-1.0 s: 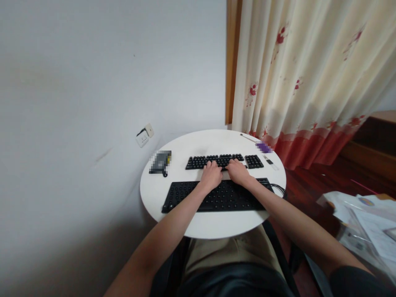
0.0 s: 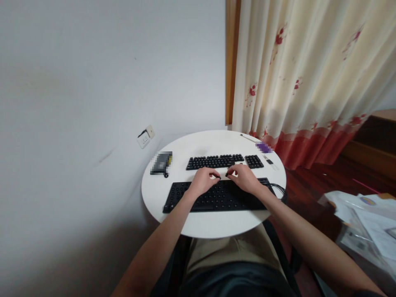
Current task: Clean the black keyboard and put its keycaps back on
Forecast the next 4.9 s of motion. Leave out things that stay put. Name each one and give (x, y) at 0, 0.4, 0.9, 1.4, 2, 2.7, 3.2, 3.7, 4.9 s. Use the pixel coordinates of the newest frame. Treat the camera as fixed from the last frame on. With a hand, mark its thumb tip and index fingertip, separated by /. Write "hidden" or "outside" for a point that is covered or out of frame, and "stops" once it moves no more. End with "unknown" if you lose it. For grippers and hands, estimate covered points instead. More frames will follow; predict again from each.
black keycap: (220, 177) (219, 200) (219, 203) (219, 206) stops
black keycap: (226, 175) (224, 199) (223, 202) (222, 205) stops
left hand: (219, 180)/(220, 179) (217, 203)/(221, 201) (217, 205)/(221, 204) (218, 206)/(221, 204) (216, 213)/(222, 203) stops
right hand: (229, 176)/(228, 175) (225, 201)/(223, 200) (225, 204)/(222, 204) (224, 207)/(220, 208) (228, 210)/(220, 204) (231, 210)/(221, 204) stops

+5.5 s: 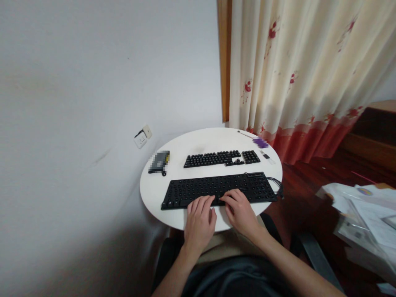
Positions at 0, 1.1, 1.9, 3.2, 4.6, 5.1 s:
black keycap: (227, 164) hidden (228, 167) (227, 195) (227, 199) (227, 199)
black keycap: (231, 163) hidden (231, 165) (233, 193) (232, 197) (232, 198)
left hand: (211, 209)/(215, 198) (225, 161)/(228, 162) (227, 167)/(229, 166) (226, 197)/(229, 194) (227, 200)/(229, 199) (228, 201)/(230, 200)
right hand: (228, 204)/(220, 201) (237, 159)/(235, 161) (234, 164)/(233, 165) (235, 195)/(232, 194) (234, 199)/(230, 200) (234, 200)/(230, 201)

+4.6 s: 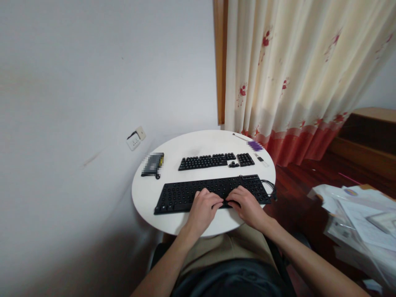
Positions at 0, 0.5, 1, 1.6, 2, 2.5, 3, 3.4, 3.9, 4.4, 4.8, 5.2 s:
left hand: (223, 204)/(225, 203) (223, 205)/(225, 203) (223, 204)/(225, 204) (222, 205)/(224, 204) (223, 204)/(225, 205) (223, 204)/(224, 204) (221, 205)/(224, 204) (221, 208)/(224, 204) (219, 188)/(222, 183) (229, 165)/(229, 163) (231, 166)/(230, 165) (231, 168)/(230, 168)
right hand: (229, 202)/(225, 203) (229, 203)/(225, 205) (229, 203)/(225, 205) (228, 203)/(225, 205) (229, 203)/(225, 205) (229, 203)/(225, 205) (230, 206)/(225, 204) (230, 207)/(226, 205) (241, 192)/(234, 185) (239, 164)/(236, 165) (235, 166)/(234, 166) (233, 168)/(233, 167)

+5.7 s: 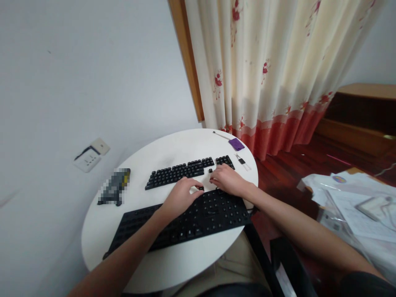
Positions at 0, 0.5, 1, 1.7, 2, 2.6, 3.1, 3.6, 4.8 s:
black keycap: (202, 188) (208, 223) (208, 226) (209, 227) (209, 227) (210, 228) (210, 229) (210, 230) hidden
black keycap: (211, 181) (211, 199) (212, 224) (212, 227) (212, 226) (212, 226) (213, 228) (213, 230) hidden
left hand: (203, 191)/(204, 189) (208, 229)/(210, 224) (208, 230)/(210, 225) (210, 232)/(211, 227) (210, 230)/(212, 227) (210, 232)/(211, 227) (208, 235)/(211, 225) (206, 236)/(211, 225) (199, 189)/(200, 184)
right hand: (211, 181)/(213, 183) (215, 216)/(216, 217) (213, 229)/(214, 230) (214, 230)/(212, 230) (215, 230)/(210, 228) (216, 231)/(212, 230) (215, 237)/(210, 232) (218, 236)/(211, 231) (223, 178)/(219, 176)

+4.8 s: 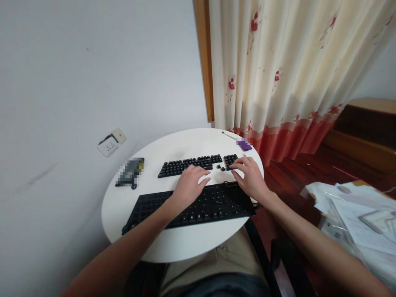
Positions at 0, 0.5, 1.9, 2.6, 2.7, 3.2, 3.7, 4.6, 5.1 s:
black keycap: (218, 167) (219, 166) (221, 202) (222, 206) (222, 206) (223, 207) (222, 208) stops
black keycap: (223, 169) (223, 168) (230, 199) (229, 207) (227, 209) (226, 213) stops
left hand: (210, 179)/(211, 175) (218, 165)/(219, 165) (221, 205)/(222, 203) (223, 210)/(224, 207) (223, 210)/(224, 208) (223, 210)/(223, 210) (222, 212)/(222, 213) (222, 221)/(225, 208) (220, 226)/(224, 210)
right hand: (232, 171)/(228, 170) (225, 168)/(223, 167) (232, 201)/(232, 199) (231, 208)/(231, 207) (228, 211)/(229, 210) (228, 214)/(226, 214) (229, 215)/(225, 217) (232, 218)/(226, 215) (232, 218)/(226, 216)

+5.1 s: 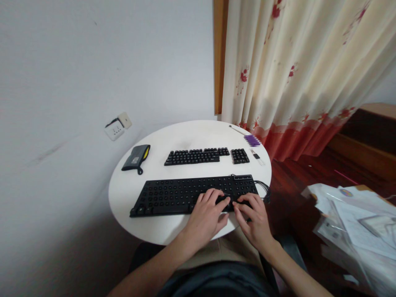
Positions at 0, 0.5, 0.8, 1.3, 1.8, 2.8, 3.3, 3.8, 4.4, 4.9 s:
black keycap: hidden hidden hidden hidden hidden (237, 161) (237, 161) (237, 164) (241, 181) (246, 197)
black keycap: hidden hidden hidden hidden hidden (244, 161) (244, 160) (244, 165) (250, 166) (261, 196)
left hand: (226, 215)/(232, 201) (225, 214)/(232, 201) (224, 213)/(231, 201) (228, 210)/(230, 206) (225, 208)/(228, 205) (224, 181)/(229, 177) (239, 162)/(239, 162) (236, 165)/(235, 166) (241, 182)/(242, 182) (245, 198)/(247, 199)
right hand: (238, 209)/(233, 206) (238, 209)/(233, 208) (237, 209)/(233, 209) (240, 210)/(233, 206) (238, 209)/(232, 201) (256, 171)/(250, 168) (246, 162)/(242, 160) (244, 165)/(242, 166) (252, 166)/(251, 167) (261, 199)/(259, 197)

